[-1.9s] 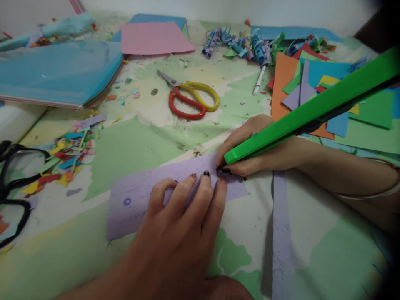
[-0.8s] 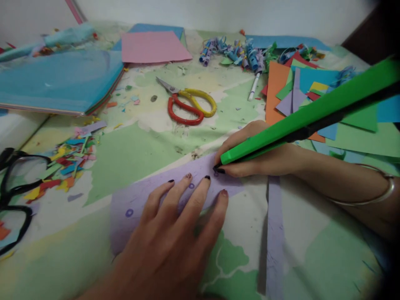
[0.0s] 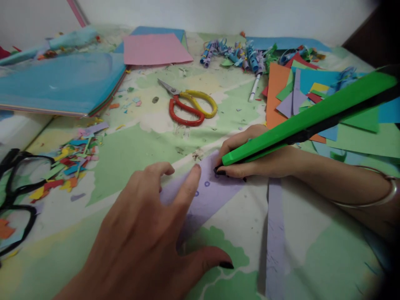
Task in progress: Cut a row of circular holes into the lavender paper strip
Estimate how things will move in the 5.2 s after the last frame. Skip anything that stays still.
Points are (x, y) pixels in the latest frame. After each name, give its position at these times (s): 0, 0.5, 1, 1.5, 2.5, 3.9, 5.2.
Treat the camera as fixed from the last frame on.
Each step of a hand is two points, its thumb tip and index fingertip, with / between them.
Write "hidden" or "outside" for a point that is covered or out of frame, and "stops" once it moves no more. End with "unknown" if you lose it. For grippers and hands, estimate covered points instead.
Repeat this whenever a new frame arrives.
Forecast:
green utility knife: (312, 122) (310, 119) (307, 117) (312, 118) (317, 134) (300, 126) (307, 133)
wide lavender paper strip with drawn circles: (188, 204) (187, 205) (186, 204) (195, 210) (200, 213) (198, 205) (198, 206)
left hand: (219, 249)/(199, 170) (218, 257)/(211, 185) (218, 260)/(212, 187) (223, 264)/(213, 183) (233, 276)/(212, 183) (228, 265)/(218, 191) (238, 271)/(220, 189)

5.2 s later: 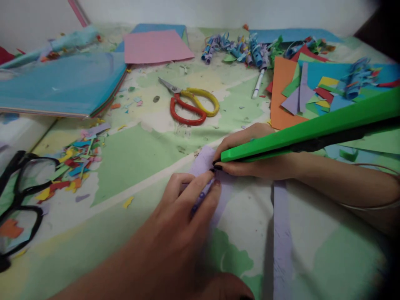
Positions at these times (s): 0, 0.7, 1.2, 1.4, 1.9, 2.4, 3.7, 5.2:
green utility knife: (316, 132) (329, 119) (316, 113) (313, 113) (309, 122) (304, 124) (297, 125) (299, 129)
wide lavender paper strip with drawn circles: (200, 207) (220, 228) (227, 219) (226, 214) (228, 211) (228, 210) (228, 209) (226, 205)
left hand: (241, 274)/(222, 190) (225, 260)/(254, 226) (226, 213)/(225, 185) (225, 214)/(223, 188) (225, 212)/(222, 192) (225, 208)/(224, 190) (222, 206)/(223, 191) (200, 216)/(220, 194)
right hand: (221, 166)/(217, 166) (222, 162)/(217, 165) (223, 163)/(219, 165) (223, 162)/(218, 163) (222, 163)/(220, 164) (224, 162)/(220, 164) (225, 162)/(221, 163) (222, 154)/(220, 157)

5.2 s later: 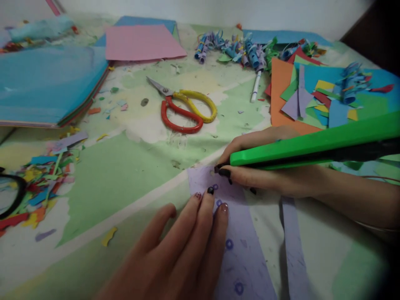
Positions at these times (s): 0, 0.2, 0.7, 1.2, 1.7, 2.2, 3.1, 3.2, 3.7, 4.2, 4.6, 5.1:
green utility knife: (322, 147) (321, 153) (308, 160) (317, 163) (336, 155) (333, 163) (340, 136) (338, 134) (356, 223) (372, 247) outside outside
wide lavender paper strip with drawn circles: (233, 233) (233, 233) (234, 233) (235, 237) (238, 244) (237, 244) (238, 269) (245, 276) (227, 244) (229, 246) (236, 249) (238, 245)
left hand: (202, 250)/(224, 217) (208, 251)/(226, 216) (210, 244)/(225, 214) (209, 244)/(226, 216) (204, 248)/(226, 218) (208, 255)/(228, 220) (223, 200)/(221, 177) (233, 190)/(222, 180) (188, 171)/(205, 152) (184, 179)/(201, 158) (181, 149)/(193, 139) (192, 173)/(197, 144)
right hand: (226, 172)/(222, 174) (225, 174)/(222, 177) (225, 183)/(219, 184) (225, 182)/(219, 184) (225, 183)/(220, 184) (224, 182)/(221, 186) (257, 112)/(236, 115) (262, 108)/(239, 95) (228, 204)/(239, 180) (225, 196)/(239, 187) (232, 193)/(248, 183) (235, 194)/(251, 183)

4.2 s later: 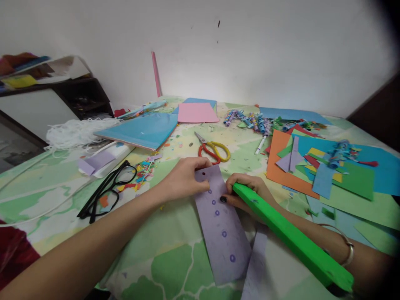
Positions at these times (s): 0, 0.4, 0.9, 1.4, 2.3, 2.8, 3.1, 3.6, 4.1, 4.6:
green utility knife: (288, 234) (295, 231) (298, 229) (297, 232) (300, 226) (301, 230) (301, 234) (300, 235) (302, 231) (304, 228)
wide lavender paper strip with drawn circles: (221, 223) (223, 218) (224, 217) (223, 220) (232, 229) (233, 231) (237, 234) (238, 234) (237, 233) (241, 232)
left hand: (206, 184)/(215, 177) (209, 169)/(214, 167) (211, 179)/(215, 169) (212, 179)/(211, 169) (222, 182)/(212, 173) (222, 188)/(224, 189) (222, 191)/(225, 191) (224, 196)/(229, 194) (225, 193)/(227, 192) (218, 187)/(217, 184)
right hand: (223, 198)/(231, 195) (226, 195)/(235, 192) (228, 195)/(236, 193) (227, 197)/(235, 195) (229, 193)/(238, 188) (228, 193)/(236, 191) (228, 196)/(236, 193) (229, 198)/(235, 194) (228, 197)/(237, 193) (232, 192)/(241, 190)

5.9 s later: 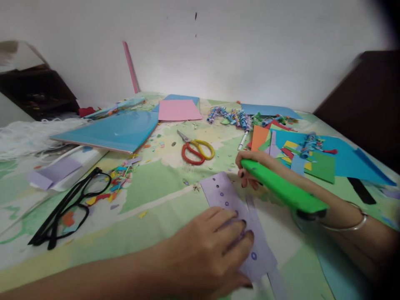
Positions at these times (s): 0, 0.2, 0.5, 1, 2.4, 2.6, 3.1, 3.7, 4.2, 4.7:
green utility knife: (283, 189) (278, 176) (277, 173) (270, 167) (263, 173) (263, 172) (268, 173) (273, 177) (280, 179) (282, 178)
left hand: (249, 277)/(251, 241) outside/(252, 237) outside/(252, 236) (244, 299)/(254, 240) (243, 296)/(253, 239) (242, 297)/(254, 239) (241, 293)/(252, 237) (239, 291)/(250, 238) (236, 274)/(249, 238) (239, 282)/(249, 240)
right hand: (238, 174)/(240, 174) (237, 163)/(234, 162) (236, 166)/(221, 166) (229, 185)/(222, 181) (222, 194)/(222, 195) stops

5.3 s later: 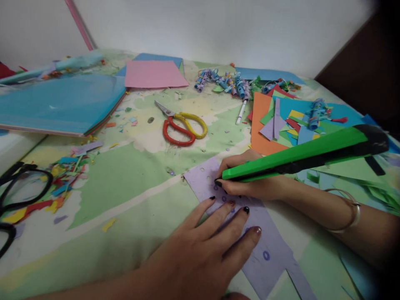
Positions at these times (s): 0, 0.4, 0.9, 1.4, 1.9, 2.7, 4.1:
green utility knife: (303, 156) (303, 154) (305, 157) (306, 156) (305, 157) (307, 156) (290, 160)
wide lavender paper strip with drawn circles: (238, 217) (238, 217) (239, 217) (238, 218) (238, 218) (239, 217) (237, 207)
left hand: outside/(258, 235) outside/(257, 235) outside/(257, 235) outside/(258, 236) (251, 299)/(258, 234) outside/(264, 239) outside/(226, 224)

